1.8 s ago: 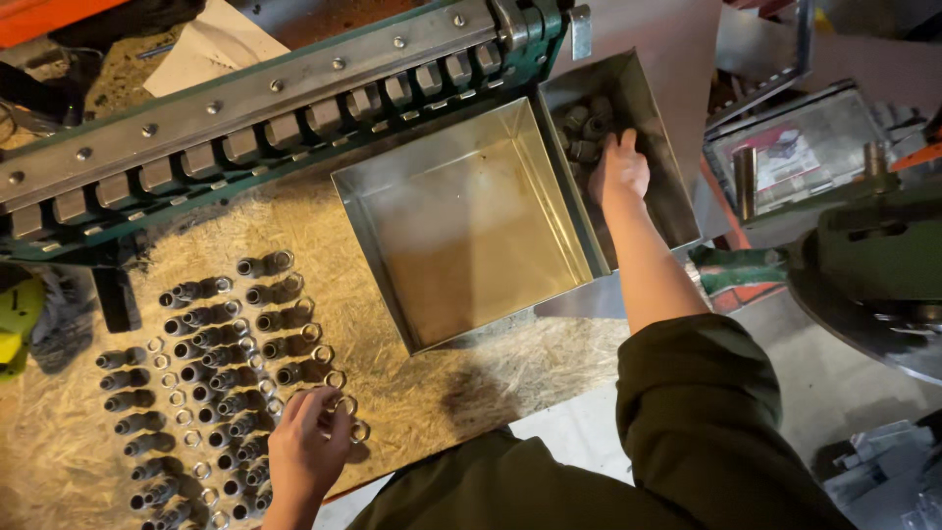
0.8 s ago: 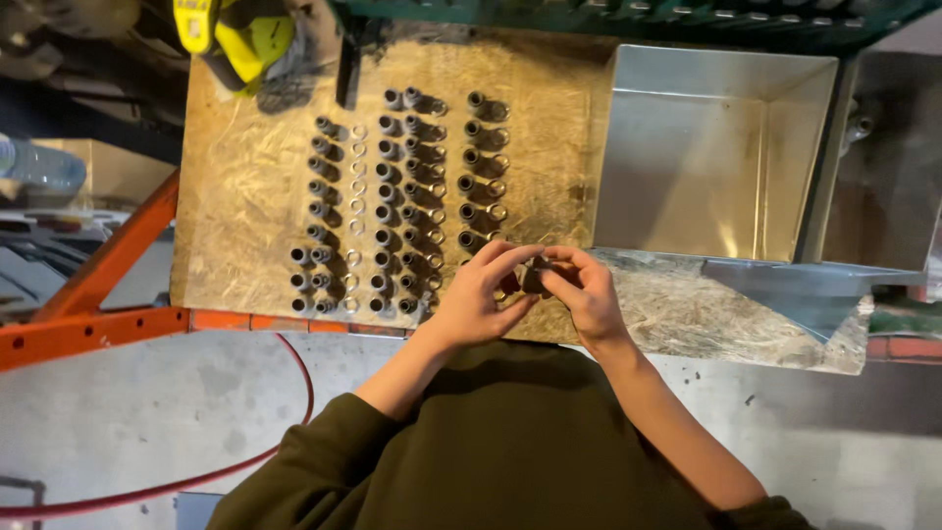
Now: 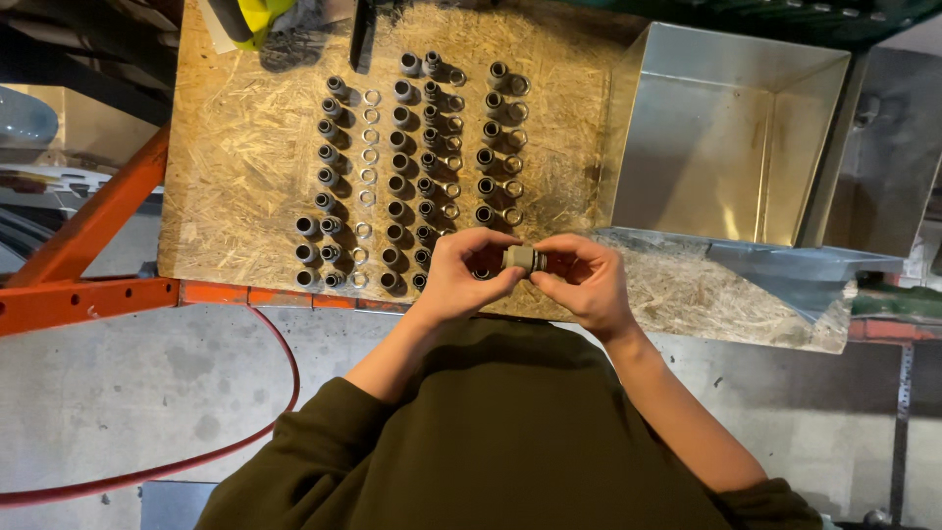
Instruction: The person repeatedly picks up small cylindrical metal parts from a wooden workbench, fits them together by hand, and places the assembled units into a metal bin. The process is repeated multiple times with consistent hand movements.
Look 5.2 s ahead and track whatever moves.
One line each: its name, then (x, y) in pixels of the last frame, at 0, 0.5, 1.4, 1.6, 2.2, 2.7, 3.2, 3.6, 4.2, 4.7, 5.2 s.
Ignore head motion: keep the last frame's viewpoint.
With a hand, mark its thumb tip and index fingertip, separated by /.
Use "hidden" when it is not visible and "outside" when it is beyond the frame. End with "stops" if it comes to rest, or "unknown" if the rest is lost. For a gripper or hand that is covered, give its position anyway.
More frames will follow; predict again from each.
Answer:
gray threaded pipe fitting: (520, 259) (528, 261) (538, 266) (539, 266) (535, 262) (535, 261) (534, 257) (530, 254) stops
thin metal locknut ring: (537, 261) (545, 261) (554, 268) (556, 269) (553, 264) (552, 262) (553, 261) (549, 258) stops
left hand: (521, 270)/(519, 242) (531, 272)/(527, 242) (543, 279)/(536, 249) (542, 279)/(536, 249) (537, 274)/(532, 245) (539, 275)/(533, 243) (535, 274)/(532, 245) (532, 258)/(528, 240) (527, 252)/(522, 237) stops
right hand: (526, 281)/(536, 249) (532, 283)/(543, 248) (546, 285)/(556, 254) (547, 288)/(558, 253) (543, 285)/(556, 267) (545, 272)/(547, 247) (541, 277)/(552, 249) (541, 274)/(550, 247) (535, 272)/(541, 241) stops

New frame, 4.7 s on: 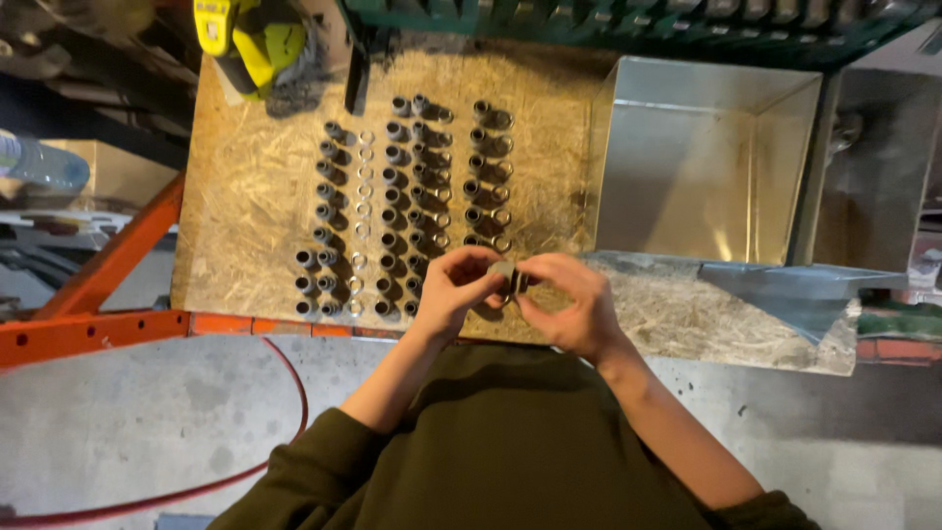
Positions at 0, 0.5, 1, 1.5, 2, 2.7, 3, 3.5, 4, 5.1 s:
gray threaded pipe fitting: (502, 277) (501, 277) (502, 277) (497, 279) (495, 278) (497, 280) (491, 287) (492, 285) (463, 307) (467, 328)
thin metal locknut ring: (517, 281) (520, 280) (520, 280) (509, 283) (509, 280) (511, 284) (504, 290) (505, 285) (518, 306) (496, 326)
left hand: (507, 277)/(502, 262) (505, 275)/(501, 262) (505, 276)/(503, 263) (500, 276)/(499, 268) (501, 280)/(496, 264) (501, 277)/(497, 267) (498, 276)/(500, 278) (499, 272)/(497, 275) (476, 318)/(469, 296) (472, 336)/(462, 325)
right hand: (514, 292)/(516, 268) (510, 296)/(511, 267) (511, 295)/(513, 269) (528, 305)/(509, 302) (506, 290)/(510, 266) (506, 296)/(509, 267) (524, 311)/(508, 306) (520, 303)/(511, 290) (510, 314)/(512, 294) (495, 332)/(495, 320)

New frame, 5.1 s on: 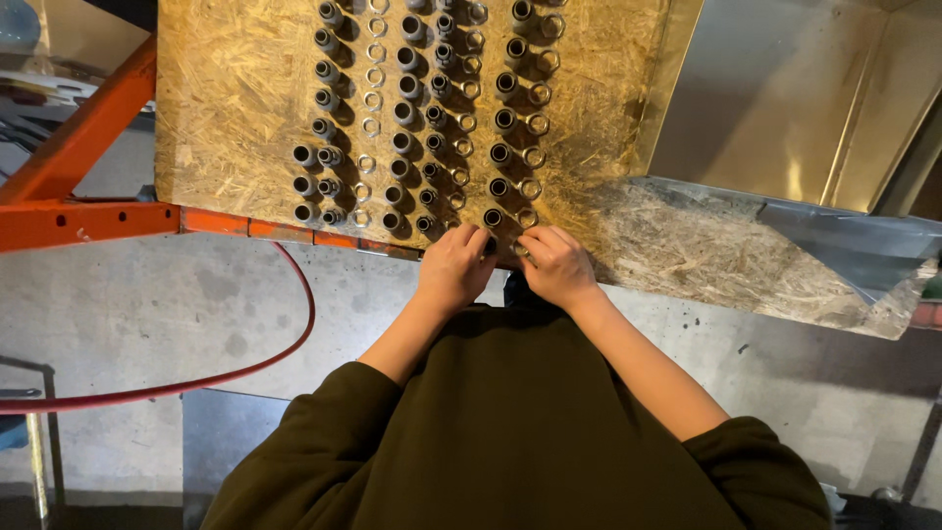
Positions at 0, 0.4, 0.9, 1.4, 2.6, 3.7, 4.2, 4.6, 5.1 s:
gray pipe fitting with locknut: hidden hidden hidden hidden (916, 98) (593, 168) (575, 180) (581, 206) (585, 201)
left hand: (493, 255)/(483, 244) (488, 244)/(480, 223) (488, 226)/(485, 207) (619, 171)/(632, 144) (605, 150)/(604, 134) (595, 183)/(601, 139) (573, 193)/(572, 155) (577, 221)/(574, 182) (585, 219)/(584, 177)
right hand: (519, 253)/(520, 241) (530, 255)/(528, 237) (517, 251)/(524, 241) (828, 173)/(849, 155) (919, 124)/(923, 89) (576, 189)/(608, 138) (575, 201)/(594, 163) (585, 227)/(600, 193) (592, 229)/(608, 193)

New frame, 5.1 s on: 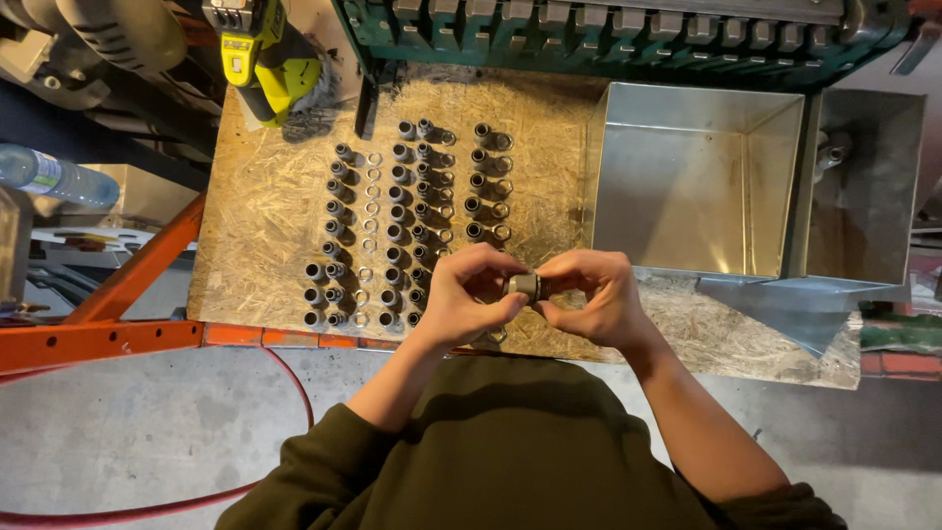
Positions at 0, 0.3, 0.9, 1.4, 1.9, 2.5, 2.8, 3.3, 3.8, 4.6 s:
right hand: (532, 307)/(537, 279) (529, 306)/(537, 278) (527, 298)/(533, 268) (521, 295)/(535, 269) (523, 292)/(530, 275) (531, 292)/(535, 269) (531, 292)/(535, 274) (527, 294)/(533, 267) (529, 291)/(533, 269) (518, 286)/(528, 265)

